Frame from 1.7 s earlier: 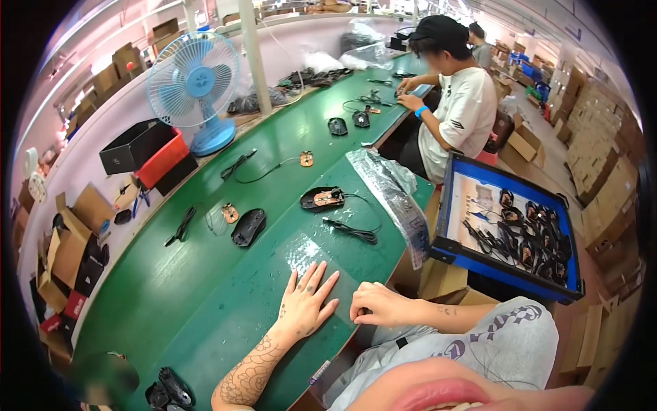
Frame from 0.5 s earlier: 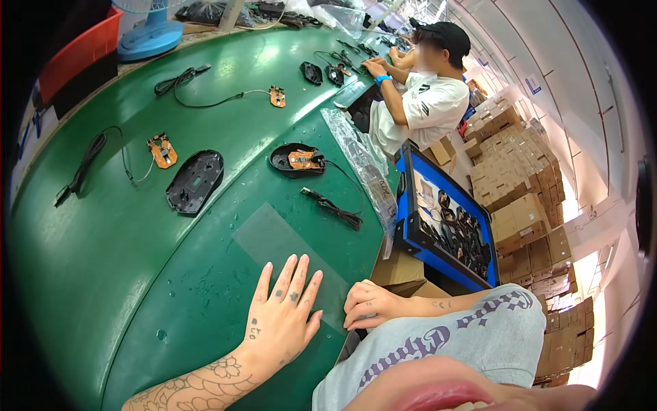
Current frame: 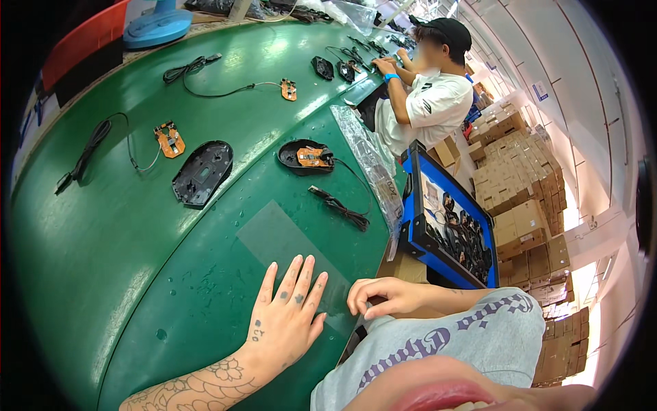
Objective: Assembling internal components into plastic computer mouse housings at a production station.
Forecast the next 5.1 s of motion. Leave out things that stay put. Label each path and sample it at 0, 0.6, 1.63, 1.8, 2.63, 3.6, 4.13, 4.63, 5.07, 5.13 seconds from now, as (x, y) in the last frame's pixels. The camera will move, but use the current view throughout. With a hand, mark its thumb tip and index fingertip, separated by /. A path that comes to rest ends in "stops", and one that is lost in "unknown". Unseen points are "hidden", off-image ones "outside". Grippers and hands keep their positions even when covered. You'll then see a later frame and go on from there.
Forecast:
clear plastic backing sheet: (293, 259) (303, 292) outside outside hidden hidden hidden hidden hidden hidden
sheet of black adhesive dots: hidden hidden hidden hidden hidden (355, 165) (364, 162) (363, 153) (374, 154) (374, 151)
left hand: (321, 316)/(320, 277) (325, 348)/(338, 312) outside outside (237, 283)/(222, 266) (242, 195)/(235, 179) (196, 259)/(183, 244) (386, 116)/(378, 80) unknown
right hand: (364, 321)/(364, 319) (355, 272)/(348, 255) (286, 289)/(269, 290) (288, 312)/(272, 317) (401, 273)/(397, 261) (349, 142)/(348, 127) (355, 144)/(351, 128) (355, 148)/(350, 134) (372, 134)/(372, 135) (376, 131)/(375, 133)

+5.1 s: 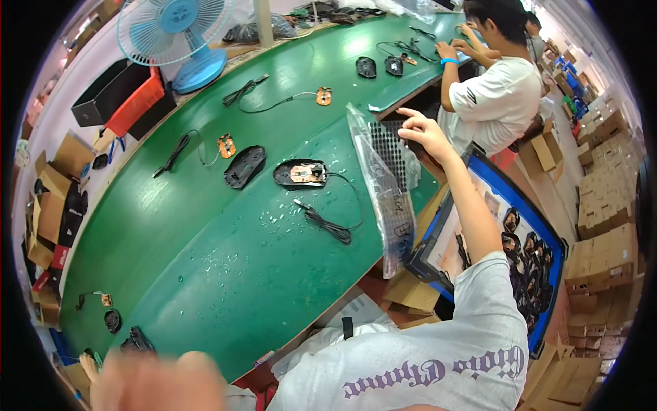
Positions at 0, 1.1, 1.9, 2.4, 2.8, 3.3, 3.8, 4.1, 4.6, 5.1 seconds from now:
sheet of black adhesive dots: (392, 159) (307, 121) (262, 297) (265, 296) (251, 303) stops
black mouse base with fitted circuit board and cable: (301, 174) (301, 174) (301, 174) (301, 174) (301, 174) (301, 174) (301, 174) (286, 177) (282, 206) (271, 234)
orange circuit board with cable: (106, 299) (106, 299) (106, 299) (106, 299) (107, 293) (109, 287) (113, 283) stops
left hand: (183, 408)/(153, 394) (317, 232)/(248, 137) (278, 325)/(269, 310) (256, 296)/(248, 280) (123, 273)/(114, 258) (116, 288)/(112, 280) (110, 265)/(102, 256) (274, 187)/(279, 167) (285, 225)/(277, 199) (283, 263)/(273, 235)
right hand: (402, 135)/(404, 137) (383, 48)/(352, 52) (218, 245)/(221, 240) (216, 218)/(212, 213) (215, 217)/(212, 214) (208, 220)/(203, 214) (203, 219)/(199, 213) (283, 175)/(286, 165) (338, 206)/(337, 202) (284, 229)/(285, 225)

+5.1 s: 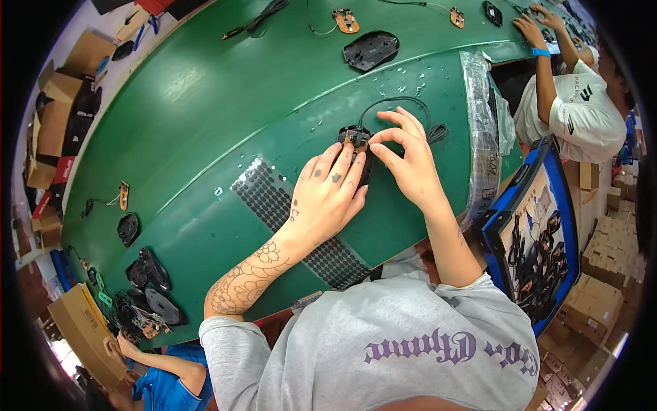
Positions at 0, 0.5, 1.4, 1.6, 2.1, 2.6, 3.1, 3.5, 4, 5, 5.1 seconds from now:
black mouse base with fitted circuit board and cable: (354, 152) (358, 157) (358, 156) (359, 155) (357, 156) (355, 156) (355, 177) stops
left hand: (360, 190)/(360, 156) (361, 193)/(366, 154) (363, 193)/(368, 152) (365, 192)/(366, 152) (363, 189)/(363, 151) (363, 185)/(363, 148) (335, 210)/(329, 189) (279, 182)/(277, 177) (285, 189)/(282, 188) (319, 171)/(315, 168) (321, 169)/(317, 168)
right hand: (374, 151)/(374, 147) (379, 150)/(377, 148) (377, 151)/(379, 149) (376, 151)/(379, 148) (381, 148)/(391, 138) (376, 143)/(381, 133) (367, 143)/(365, 135) (355, 170)/(356, 166) (355, 173)/(355, 168) (349, 170)/(346, 152) (349, 168)/(346, 149)

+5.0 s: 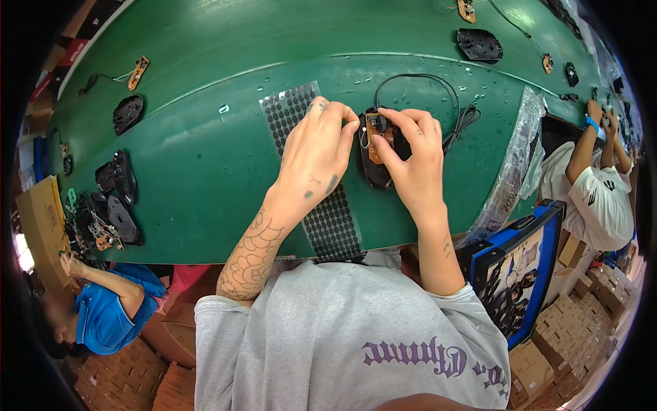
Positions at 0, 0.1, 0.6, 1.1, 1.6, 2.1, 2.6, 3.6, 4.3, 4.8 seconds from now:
left hand: (349, 128)/(346, 123) (352, 127)/(348, 124) (356, 126)/(352, 123) (351, 138)/(347, 132) (363, 158)/(359, 152) (362, 151)/(360, 147) (357, 131)/(351, 126) (357, 128)/(352, 124) stops
right hand: (379, 140)/(385, 122) (380, 139)/(386, 119) (379, 139)/(384, 118) (387, 139)/(390, 123) (381, 165)/(382, 159) (400, 153)/(405, 132) (382, 140)/(399, 87) (379, 139)/(399, 82) (377, 137)/(395, 83) (376, 134)/(393, 84)

